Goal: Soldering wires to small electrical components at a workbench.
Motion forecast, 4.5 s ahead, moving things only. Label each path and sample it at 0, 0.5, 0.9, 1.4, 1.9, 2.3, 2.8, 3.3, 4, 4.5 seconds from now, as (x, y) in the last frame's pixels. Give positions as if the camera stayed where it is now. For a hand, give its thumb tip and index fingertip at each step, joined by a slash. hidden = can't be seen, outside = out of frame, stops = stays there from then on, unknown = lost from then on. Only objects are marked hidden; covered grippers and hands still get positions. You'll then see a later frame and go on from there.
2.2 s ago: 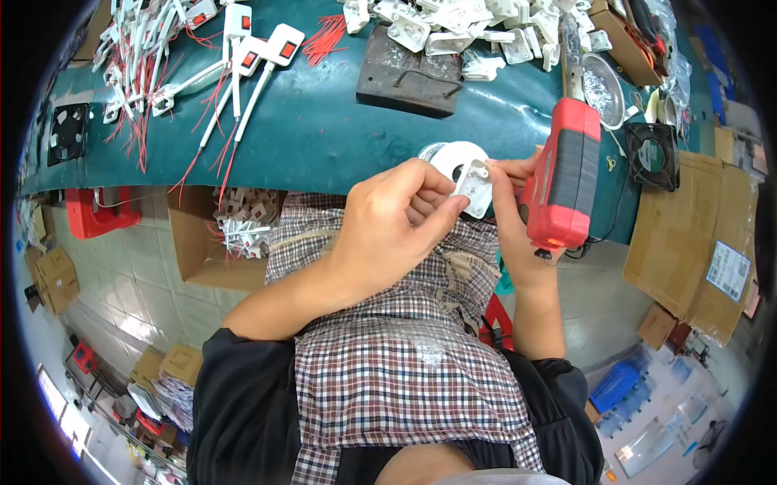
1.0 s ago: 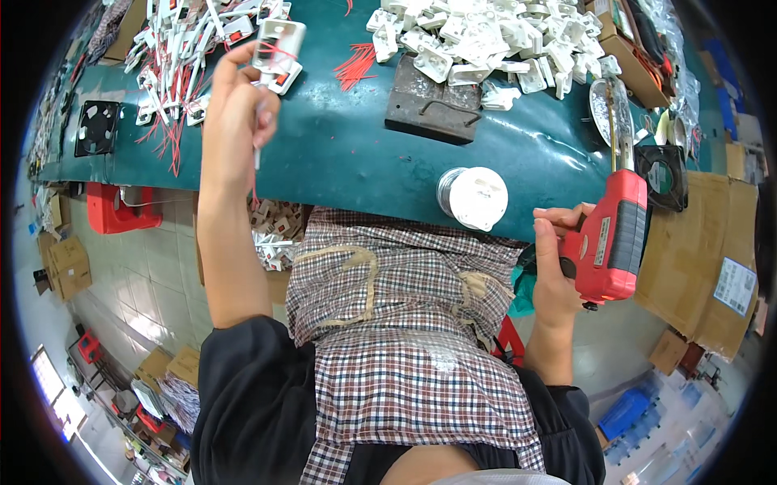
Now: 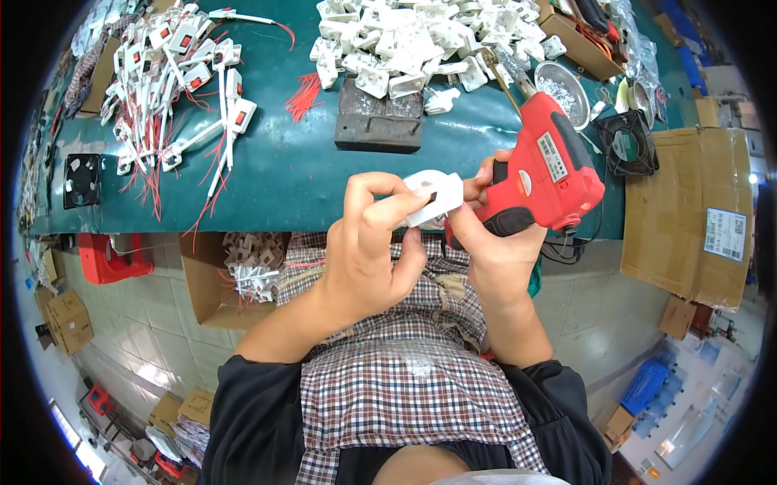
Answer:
red soldering gun: (546, 155) (562, 168) (552, 167) (567, 178) (521, 179) (579, 232) (559, 299) (542, 296) (546, 298) (539, 297)
white switch housing with red wires: (427, 198) (395, 192) (407, 198) (395, 194) (388, 211) (397, 212) stops
left hand: (404, 225)/(416, 190) (419, 220)/(402, 160) (435, 229)/(407, 177) (417, 212)/(400, 182) (420, 218)/(401, 199) (418, 208)/(403, 194) stops
right hand: (446, 207)/(494, 154) (456, 216)/(503, 162) (446, 210)/(489, 165) (454, 214)/(500, 169) (448, 220)/(476, 181) (511, 257)/(531, 226) (509, 328)/(520, 307) (500, 321)/(507, 307) (504, 322)/(510, 308) (499, 316)/(508, 306)

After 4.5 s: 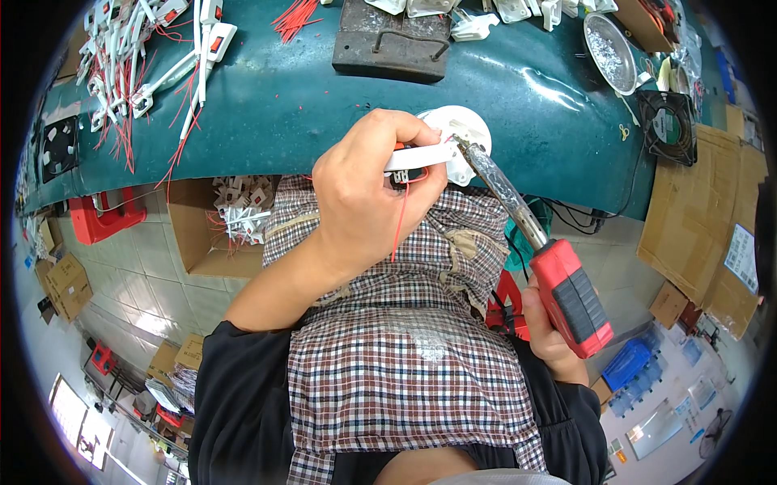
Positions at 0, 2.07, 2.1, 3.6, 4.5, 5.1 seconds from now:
red soldering gun: (563, 276) (596, 284) (599, 284) (582, 172) (583, 188) (580, 301)
white switch housing with red wires: (419, 158) (410, 152) (410, 152) (406, 137) stops
left hand: (436, 152)/(420, 139) (435, 152)/(420, 137) (435, 152)/(420, 137) (426, 165)/(459, 141) (438, 165)/(434, 157) (437, 168)/(435, 161)
right hand: (515, 289)/(528, 281) (533, 297)/(541, 287) (536, 294)/(543, 286) (479, 180)/(491, 169) (492, 198)/(542, 170) (535, 313)/(552, 297)

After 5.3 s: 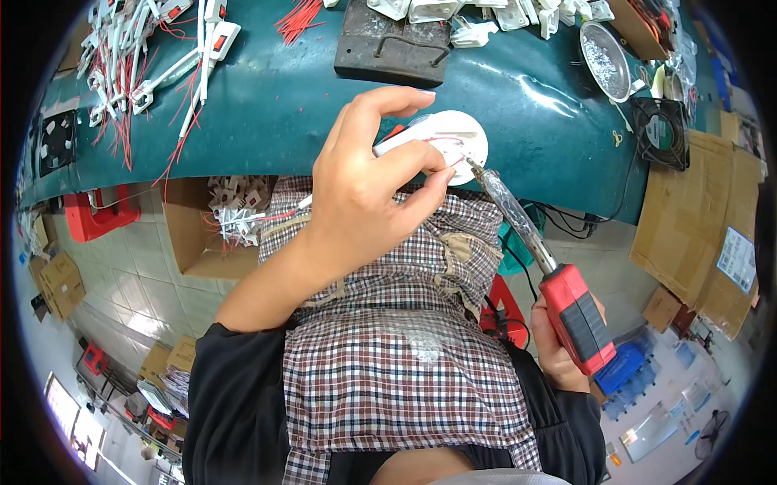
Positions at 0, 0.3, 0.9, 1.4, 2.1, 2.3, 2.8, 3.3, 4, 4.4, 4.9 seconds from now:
red soldering gun: (569, 297) (568, 291) (570, 294) (576, 300) (637, 200) (575, 67) (591, 45) (546, 226) (489, 191) (550, 158) (653, 141)
white switch housing with red wires: (402, 137) (403, 136) (406, 134) (407, 132) (379, 115) (250, 160) hidden hidden hidden hidden hidden
white switch housing with red wires: (216, 10) (216, 10) (216, 10) (216, 10) (216, 10) (216, 10) (216, 10) (216, 10) (215, 8) outside (488, 93)
white plastic plug base: (456, 153) (456, 153) (456, 153) (456, 153) (427, 149) (286, 188) hidden hidden hidden hidden hidden
white plastic plug base: (474, 34) (474, 34) (474, 34) (474, 34) (474, 34) (474, 34) (506, 30) (474, 152) (453, 155) (459, 160) (459, 160)
left hand: (434, 170)/(432, 162) (437, 173)/(430, 165) (438, 174)/(434, 165) (438, 174)/(433, 164) (394, 150)/(376, 152) (264, 188)/(242, 183) (209, 105)/(193, 112) (225, 58)/(200, 59) (208, 65)/(192, 64) (207, 62)/(222, 39) (380, 191)/(423, 126)
right hand: (530, 308)/(544, 296) (528, 303)/(541, 290) (531, 309)/(545, 298) (532, 314)/(545, 300) (572, 190)/(593, 171) (512, 86)/(570, 66) (511, 55)/(561, 43) (472, 188)/(524, 171) (449, 191)/(497, 159) (459, 183)/(531, 140) (527, 128)/(589, 97)

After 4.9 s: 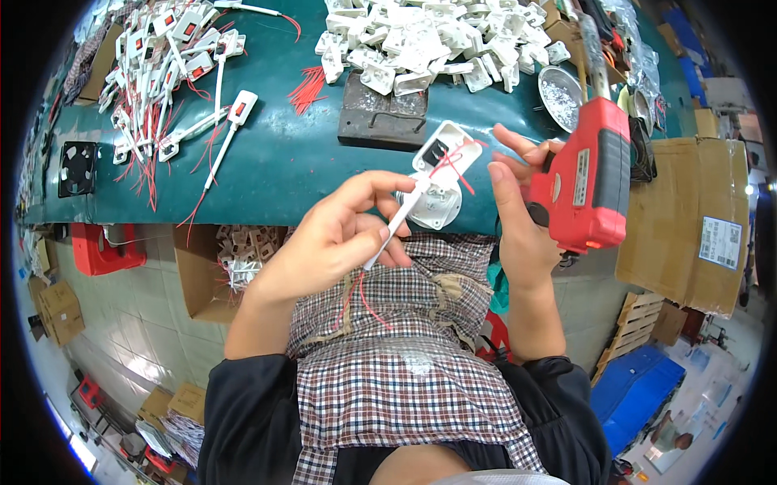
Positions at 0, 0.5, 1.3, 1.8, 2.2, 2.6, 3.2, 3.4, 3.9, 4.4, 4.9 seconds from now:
red soldering gun: (590, 158) (535, 185) (569, 214) (560, 303) (538, 300) (534, 296) (541, 300) (538, 298) (543, 301) (534, 298) (533, 301)
white switch housing with red wires: (446, 152) (406, 206) (394, 210) (404, 204) stops
left hand: (376, 235)/(406, 182) (433, 229)/(430, 178) (415, 205)/(400, 190) (419, 200)/(407, 186) stops
right hand: (486, 172)/(531, 137) (438, 216)/(462, 186) (497, 240)/(521, 208) (503, 328)/(512, 305) (492, 322)/(502, 305) (491, 318)/(501, 304) (494, 324)/(503, 308) stops

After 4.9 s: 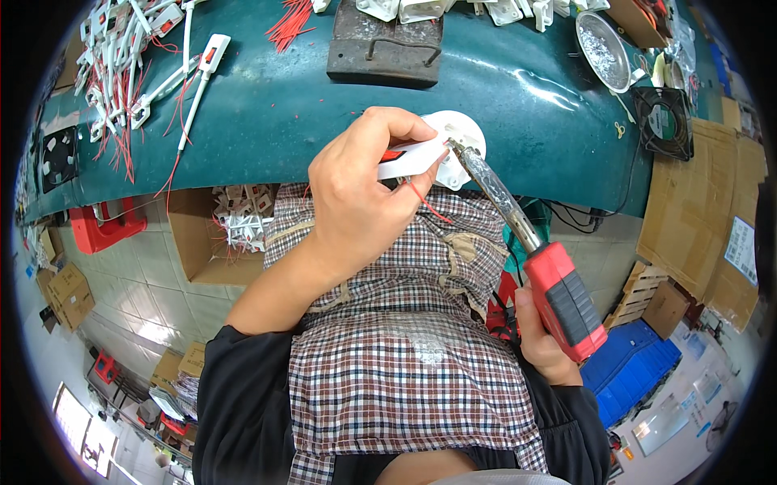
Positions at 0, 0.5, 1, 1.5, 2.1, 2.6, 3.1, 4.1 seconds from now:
red soldering gun: (556, 279) (595, 280) (535, 224) (568, 179) (508, 158) (552, 168) (619, 280) (585, 276)
white switch housing with red wires: (410, 160) (408, 159) (409, 154) (411, 149) (399, 131) (405, 136) (401, 138) (417, 142)
right hand: (506, 297)/(520, 288) (533, 288)/(539, 278) (437, 235)/(485, 204) (473, 191)/(526, 161) (468, 175)/(518, 150) (481, 192)/(529, 165) (559, 296)/(573, 269) (559, 293)/(567, 277)

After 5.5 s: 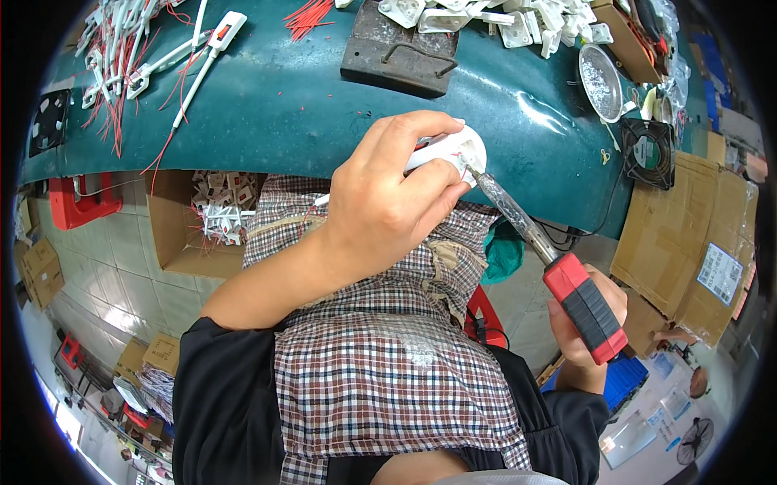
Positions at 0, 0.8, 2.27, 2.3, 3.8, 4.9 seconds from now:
red soldering gun: (575, 289) (651, 240) (543, 90) (547, 90) (614, 142) (605, 153)
white switch housing with red wires: (427, 150) (424, 149) (193, 206) (189, 209) hidden hidden
white switch housing with red wires: (227, 32) (227, 32) (227, 32) (227, 32) (376, 70) (428, 162)
white plastic plug base: (463, 160) (463, 160) (216, 206) (207, 207) hidden hidden
white plastic plug base: hidden hidden hidden hidden (452, 166) (466, 159)
left hand: (454, 187)/(450, 178) (449, 186)/(444, 178) (211, 210)/(197, 206) (202, 211)/(188, 208) (336, 53)/(374, 45) (448, 194)/(439, 142)
right hand: (549, 306)/(561, 288) (600, 241)/(612, 228) (531, 109)/(561, 90) (536, 110)/(569, 93) (479, 152)/(544, 107) (484, 183)/(542, 130)

